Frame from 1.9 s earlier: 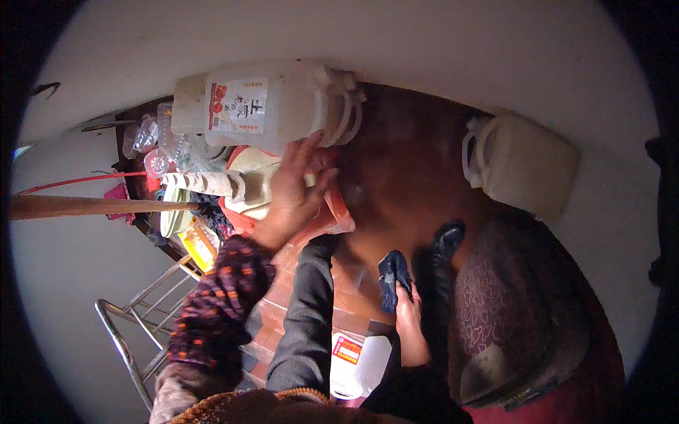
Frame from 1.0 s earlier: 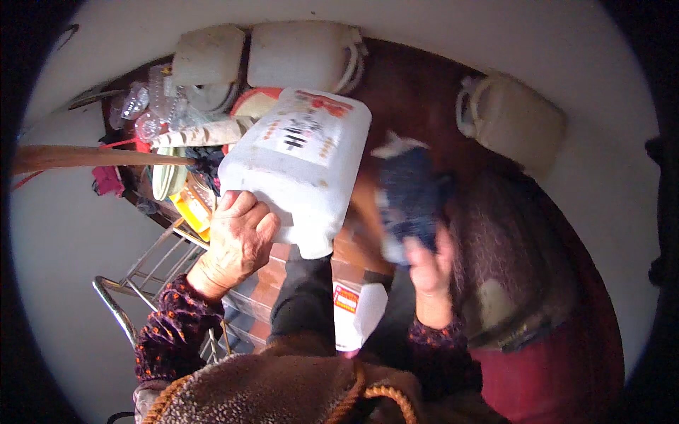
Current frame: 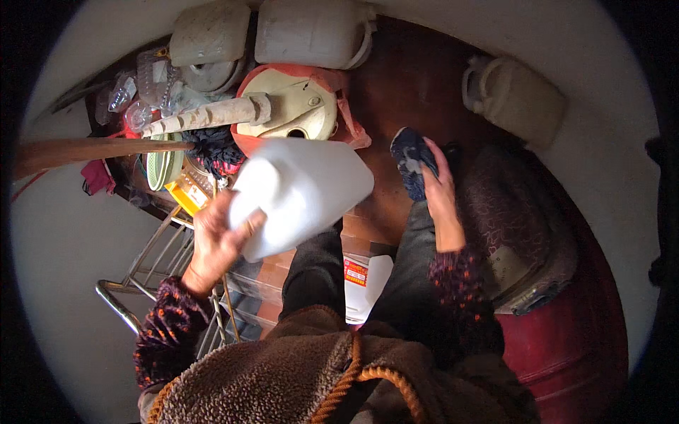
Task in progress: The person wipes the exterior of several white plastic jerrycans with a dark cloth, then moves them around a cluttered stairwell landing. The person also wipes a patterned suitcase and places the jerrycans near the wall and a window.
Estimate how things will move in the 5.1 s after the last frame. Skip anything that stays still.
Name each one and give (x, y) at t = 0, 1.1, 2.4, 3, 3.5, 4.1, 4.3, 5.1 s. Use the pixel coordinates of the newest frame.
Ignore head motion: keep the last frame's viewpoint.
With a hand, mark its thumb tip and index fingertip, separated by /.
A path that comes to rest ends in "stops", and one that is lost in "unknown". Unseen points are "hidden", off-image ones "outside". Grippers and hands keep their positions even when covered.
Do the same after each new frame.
dark blue cloth: (412, 161) (416, 211) (578, 201) (545, 180) (530, 180) (532, 183) (531, 182) (397, 87)
white jerrycan with black-lettered label: (297, 194) (495, 169) (539, 138) (537, 114) (530, 110) (548, 122) stops
large plain white jerrycan: (310, 32) (310, 32) (310, 32) (310, 32) (310, 32) (310, 32) (312, 34) (289, 150)
left hand: (260, 217)/(254, 207) (426, 137)/(432, 143) (475, 135)/(472, 129) (498, 96)/(485, 81) (500, 90)/(483, 78) (389, 43)/(366, 22) (363, 50)/(339, 40) (200, 195)/(194, 178)
right hand: (421, 159)/(427, 139) (419, 207)/(431, 197) (570, 188)/(598, 173) (545, 182)/(556, 169) (536, 182)/(541, 172) (541, 184)/(546, 176) (540, 184)/(545, 175) (395, 96)/(401, 79)

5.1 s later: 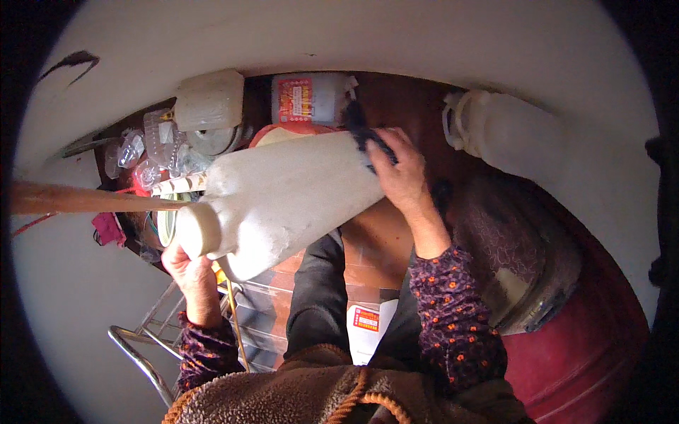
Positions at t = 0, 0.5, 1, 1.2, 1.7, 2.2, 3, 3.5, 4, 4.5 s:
dark blue cloth: (366, 136) (287, 159) (355, 213) (350, 217) (495, 170) (422, 256) (404, 245) (370, 236) (394, 239) (373, 165)
large plain white jerrycan: (281, 201) (287, 218) (299, 166) (297, 160) (387, 196) (561, 142) (537, 128) stops
white jerrycan with red label: (311, 100) (311, 100) (311, 100) (311, 100) (311, 100) (311, 100) (311, 100) (311, 100) (314, 92) (359, 141)
left hand: (209, 240)/(204, 227) (225, 229)/(229, 246) (258, 224)/(271, 212) (257, 216)/(272, 201) (310, 224)/(324, 223) (494, 110)/(494, 122) (229, 124)/(233, 127) (307, 117)/(306, 111) (356, 105)/(337, 95) (287, 153)/(291, 151)
right hand: (364, 144)/(369, 128) (314, 179)/(319, 160) (359, 209)/(353, 201) (345, 225)/(343, 215) (493, 196)/(497, 192) (429, 262)/(427, 257) (412, 250)/(410, 247) (376, 239)/(374, 237) (399, 246)/(404, 242) (349, 193)/(366, 170)

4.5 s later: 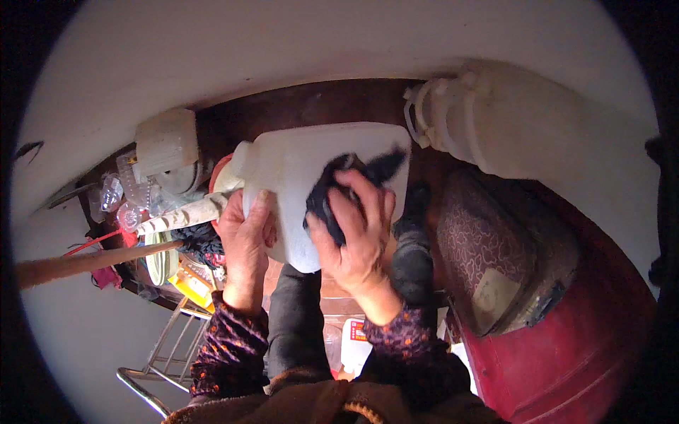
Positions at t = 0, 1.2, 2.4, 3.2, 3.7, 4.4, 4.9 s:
dark blue cloth: (342, 191) (423, 273) (474, 322) (474, 323) (483, 325) (400, 307) (400, 299)
white jerrycan with red label: (313, 185) (561, 139) (544, 128) stops
cream fan base in red bag: (226, 180) (226, 180) (226, 180) (226, 180) (269, 199) (266, 198) (247, 196)
left hand: (254, 192)/(259, 188) (492, 97)/(493, 117) (481, 254)/(489, 216) (326, 226)/(320, 206) (281, 232)/(273, 219) (252, 252)/(252, 249) (194, 169)/(200, 178)
right hand: (321, 223)/(334, 198) (425, 265)/(427, 255) (489, 319)/(490, 313) (490, 321)/(491, 319) (493, 328)/(491, 323) (405, 308)/(408, 298) (406, 302)/(409, 293)

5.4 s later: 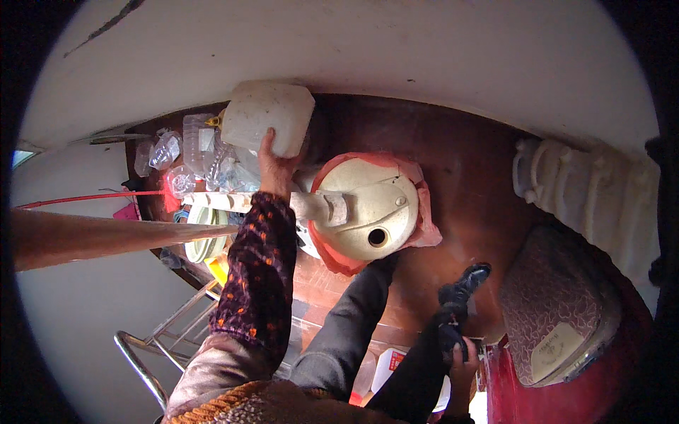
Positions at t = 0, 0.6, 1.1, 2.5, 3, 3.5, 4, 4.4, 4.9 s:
dark blue cloth: (451, 337) (448, 196) (332, 310) (512, 333) (484, 347) (492, 304) (536, 301) (551, 274) (524, 310)
small dusty white jerrycan: (267, 118) (395, 266) (383, 276) (426, 314) (479, 345) (572, 296) (598, 281) (591, 256) (601, 258)
left hand: (270, 131)/(280, 128) (360, 313)/(343, 259) (326, 329)/(317, 288) (365, 329)/(374, 294) (415, 336)/(452, 322) (569, 331)/(585, 328) (569, 315)/(597, 268) (575, 243)/(593, 236) (579, 248)/(594, 247)
right hand: (459, 345)/(463, 338) (430, 248)/(433, 220) (353, 336)/(352, 317) (506, 338)/(511, 326) (477, 353)/(501, 315) (501, 295)/(515, 285) (531, 294)/(554, 296) (546, 273)/(566, 267) (522, 310)/(534, 300)

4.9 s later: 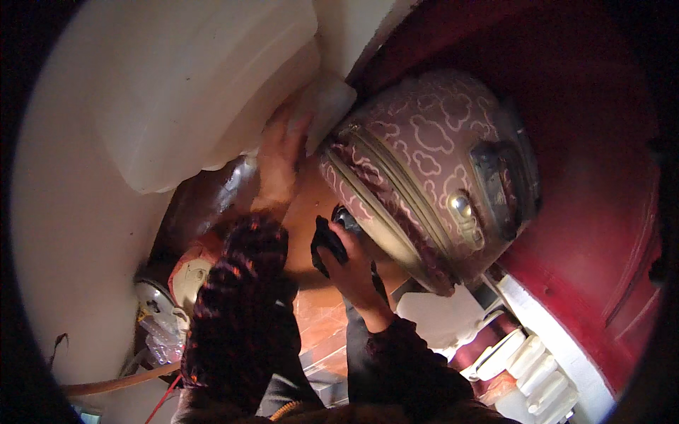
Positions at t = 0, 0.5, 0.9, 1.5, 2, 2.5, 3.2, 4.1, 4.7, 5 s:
dark blue cloth: (327, 246) (340, 331) (394, 353) outside hidden (472, 393) (410, 392) (349, 149) (380, 164) (415, 280)
narrow white jerrycan: (433, 316) (433, 316) (433, 316) (463, 357) outside outside (304, 130) (312, 129) stops
left hand: (297, 140)/(302, 115) (248, 304)/(250, 292) (283, 326)/(285, 316) (432, 404)/(433, 395) outside outside (220, 234)/(216, 204) (270, 195)/(261, 186) (270, 194)/(264, 182) (238, 188)/(261, 182)
right hand: (322, 250)/(330, 225) (342, 334)/(350, 329) (411, 347)/(415, 346) (414, 409)/(429, 401) unknown

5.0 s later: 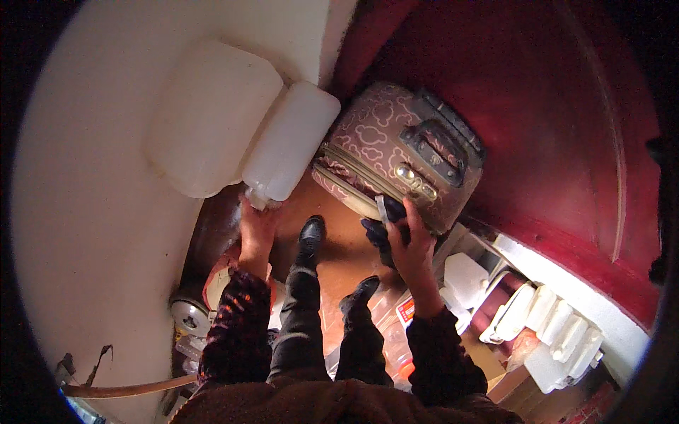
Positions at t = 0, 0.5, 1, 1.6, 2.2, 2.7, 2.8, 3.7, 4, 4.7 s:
dark blue cloth: (384, 231) (382, 286) (412, 344) (428, 355) (311, 282) (370, 278) (379, 289) (396, 329) (394, 326) (462, 294)
bright white jerrycan with red label: (410, 313) (410, 313) (420, 313) (448, 284) (305, 150) (301, 146) (302, 144) (199, 98) (184, 90) (244, 104)
left hand: (247, 196)/(263, 190) (215, 213)/(228, 216) (355, 312)/(354, 306) (429, 346)/(415, 311) (250, 202)/(269, 204) (231, 191)/(247, 178) (229, 190)/(247, 177) (142, 162)/(154, 153) (124, 169)/(132, 160) (323, 300)/(321, 292)
right hand: (394, 224)/(402, 203) (379, 292)/(382, 289) (419, 338)/(433, 336) (427, 353)/(433, 344) (312, 284)/(312, 266) (370, 269)/(376, 255) (386, 283)/(391, 273) (403, 320)/(404, 315) (395, 320)/(394, 316) (469, 290)/(475, 284)

